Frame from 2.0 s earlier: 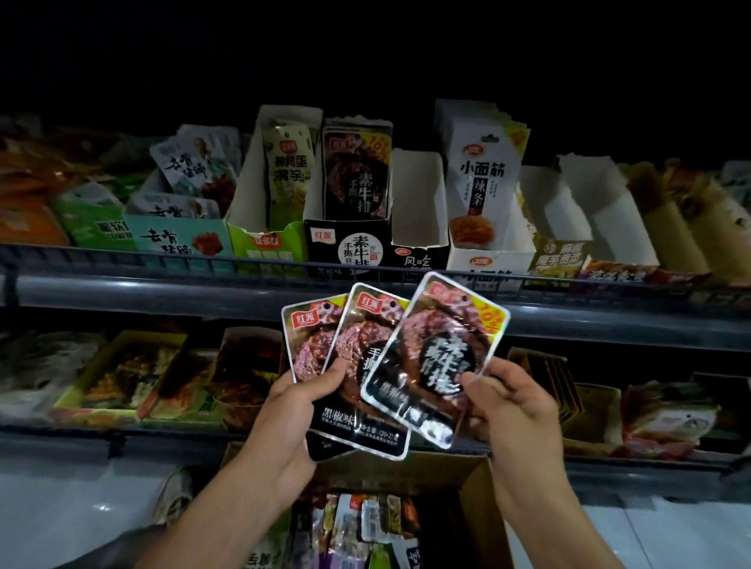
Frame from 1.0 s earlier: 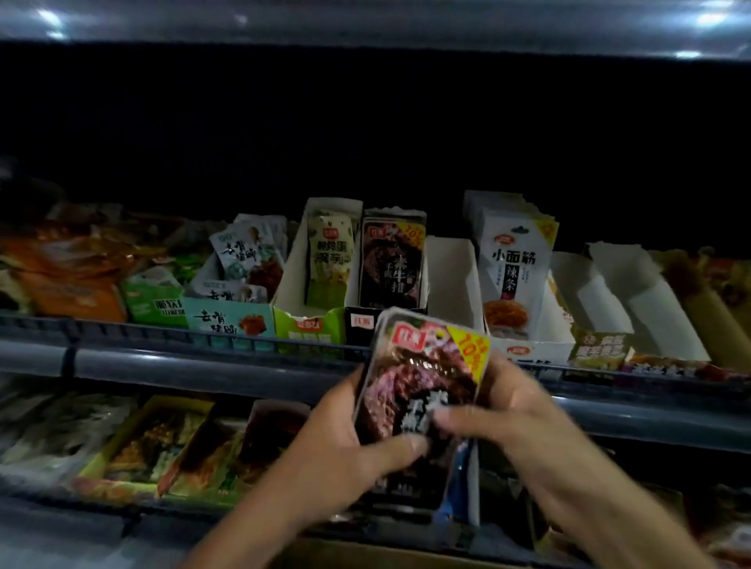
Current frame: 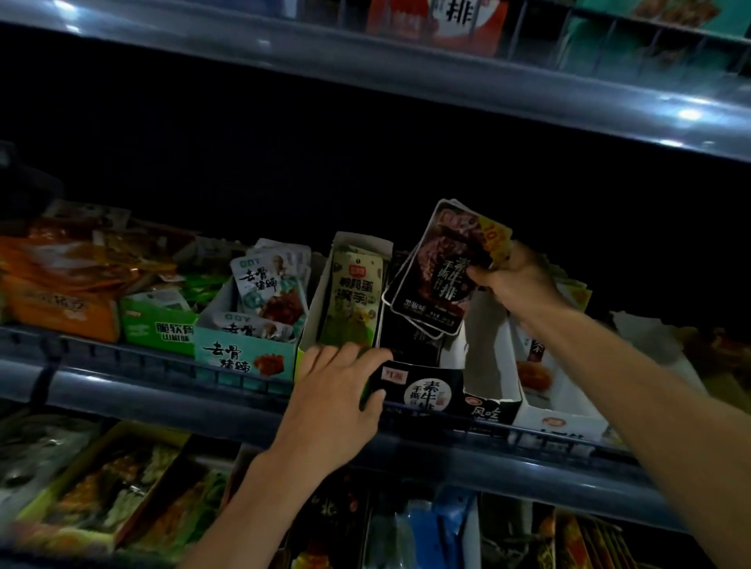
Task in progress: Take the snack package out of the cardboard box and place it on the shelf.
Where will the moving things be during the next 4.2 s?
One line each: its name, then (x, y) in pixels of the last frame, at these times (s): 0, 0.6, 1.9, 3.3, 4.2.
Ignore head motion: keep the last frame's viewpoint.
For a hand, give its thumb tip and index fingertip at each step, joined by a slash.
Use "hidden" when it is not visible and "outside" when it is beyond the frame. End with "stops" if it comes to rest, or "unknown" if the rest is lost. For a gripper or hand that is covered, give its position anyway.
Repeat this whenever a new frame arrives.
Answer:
stack of black vegetarian steak packets: (446, 267) (424, 276) (416, 302) stops
white and teal snack packet: (249, 326) (249, 326) (249, 326) (236, 303) (254, 293)
left hand: (386, 379)/(392, 340) (378, 387)/(389, 347) (378, 390)/(390, 345) (237, 356)/(249, 310) (261, 357)/(256, 321)
right hand: (465, 268)/(478, 248) (449, 270)/(460, 228) (412, 333)/(400, 337) (280, 278)/(269, 240) (282, 324)/(302, 335)

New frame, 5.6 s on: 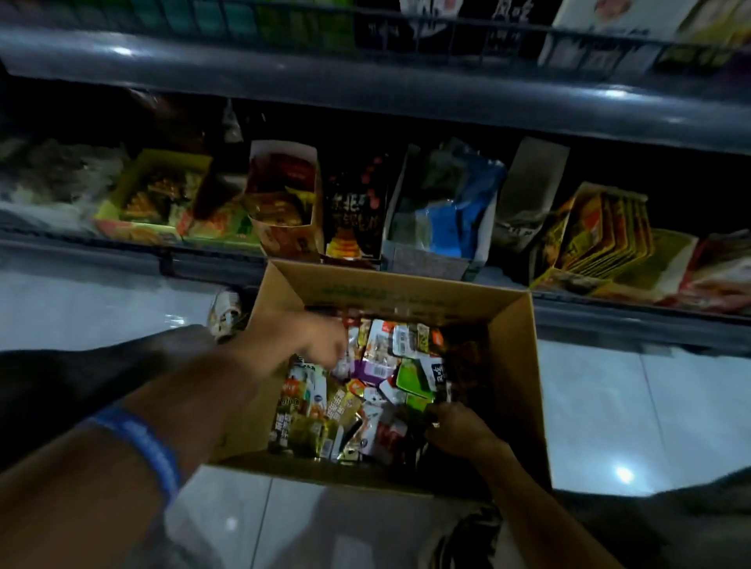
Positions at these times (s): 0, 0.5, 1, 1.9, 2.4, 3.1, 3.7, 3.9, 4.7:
stack of green quail egg konjac packets: (414, 379) (414, 379) (409, 359) (459, 164) (380, 110) outside outside outside outside
left hand: (331, 358)/(339, 356) (360, 410)/(370, 407) (354, 419)/(367, 421) (389, 142)/(446, 191) (381, 90)/(373, 43) outside outside outside (272, 13)/outside
right hand: (421, 426)/(426, 423) (408, 414)/(419, 372) (409, 375)/(415, 348) (486, 227)/(470, 200) (395, 69)/(416, 26) outside outside outside outside

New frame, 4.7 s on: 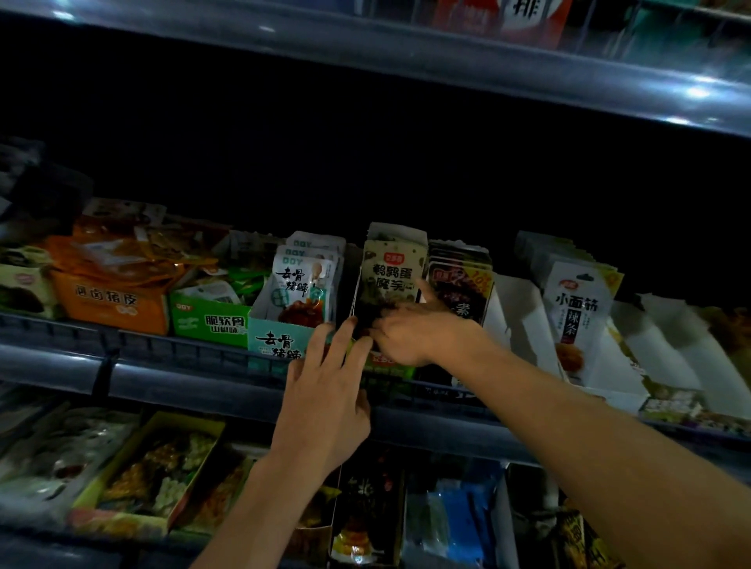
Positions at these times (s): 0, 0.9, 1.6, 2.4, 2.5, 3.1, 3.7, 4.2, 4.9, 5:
left hand: (363, 384)/(368, 326) outside/(426, 561) outside outside outside outside outside outside outside outside
right hand: (370, 329)/(369, 330) outside/(480, 561) outside outside outside outside outside outside outside outside/(575, 560)

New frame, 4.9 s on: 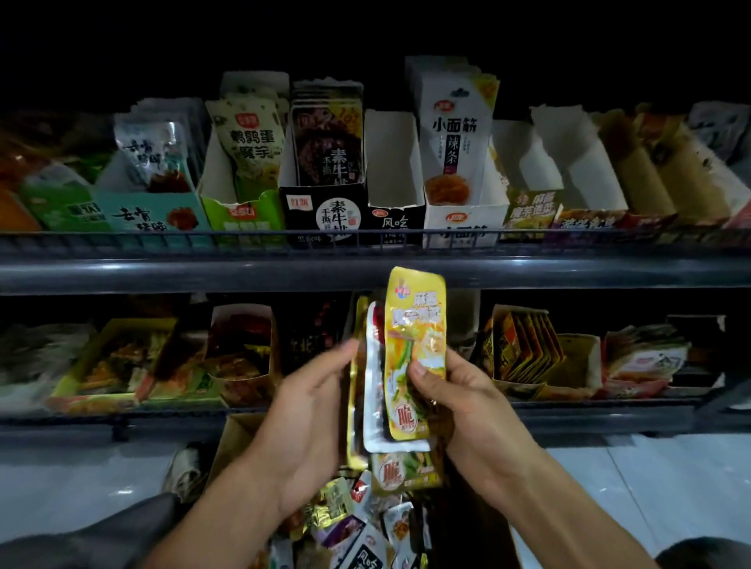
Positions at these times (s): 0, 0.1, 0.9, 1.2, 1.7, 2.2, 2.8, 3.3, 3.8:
bunch of yellow konjac snack packets: (402, 370) (401, 368) (377, 375) (372, 377) (372, 377) (388, 309) (640, 75) (525, 93) (512, 121)
red and silver snack packet: (377, 387) (374, 386) (412, 426) (390, 539) (390, 539) hidden hidden hidden hidden
left hand: (385, 361)/(407, 335) (401, 374)/(419, 366) (344, 348)/(355, 343) (365, 353)/(362, 345) (351, 348)/(368, 343) (405, 324)/(392, 298) (522, 182)/(517, 146) (511, 210)/(524, 190) (512, 215)/(522, 186)
right hand: (409, 367)/(392, 347) (410, 361)/(397, 340) (439, 382)/(434, 381) (414, 371)/(401, 358) (413, 367)/(400, 354) (386, 341)/(379, 305) (657, 71)/(651, 69) (539, 83)/(537, 68) (517, 110)/(536, 69)

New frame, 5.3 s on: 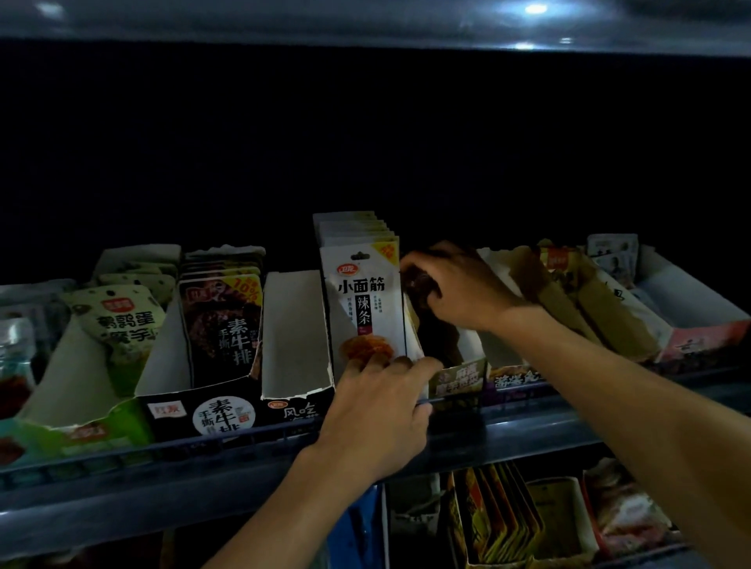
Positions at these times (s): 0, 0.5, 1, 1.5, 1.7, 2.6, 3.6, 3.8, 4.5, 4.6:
bunch of yellow konjac snack packets: (427, 307) (433, 300) (427, 298) (429, 285) stops
left hand: (434, 389)/(442, 345) (435, 393)/(443, 345) (435, 412)/(447, 350) outside/(325, 491) outside outside outside outside outside outside
right hand: (428, 294)/(401, 262) (440, 269)/(442, 265) (442, 268)/(446, 257) (440, 538)/(442, 502) outside outside outside outside outside outside

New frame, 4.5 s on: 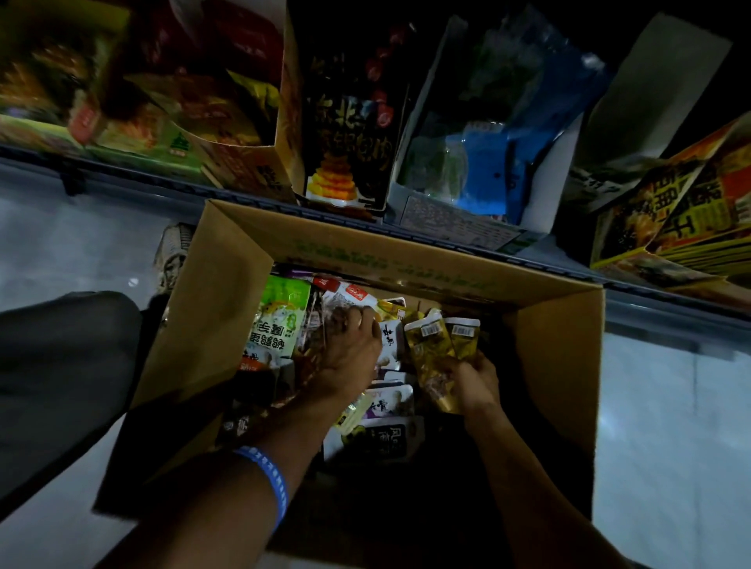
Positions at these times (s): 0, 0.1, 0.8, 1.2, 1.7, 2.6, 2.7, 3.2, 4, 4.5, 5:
pair of yellow konjac snack packets: (441, 355) (442, 357) (428, 351) (475, 340) hidden hidden hidden hidden hidden hidden hidden
bunch of white and pink snack packets: (364, 319) (367, 321) (368, 308) (362, 309) (369, 512) hidden hidden hidden hidden hidden hidden
left hand: (374, 367)/(365, 317) (369, 378)/(366, 315) (362, 323)/(366, 319) (388, 283)/(370, 207) unknown
right hand: (441, 359)/(448, 342) (438, 361)/(446, 343) (431, 358)/(426, 338) (452, 325)/(447, 286) unknown

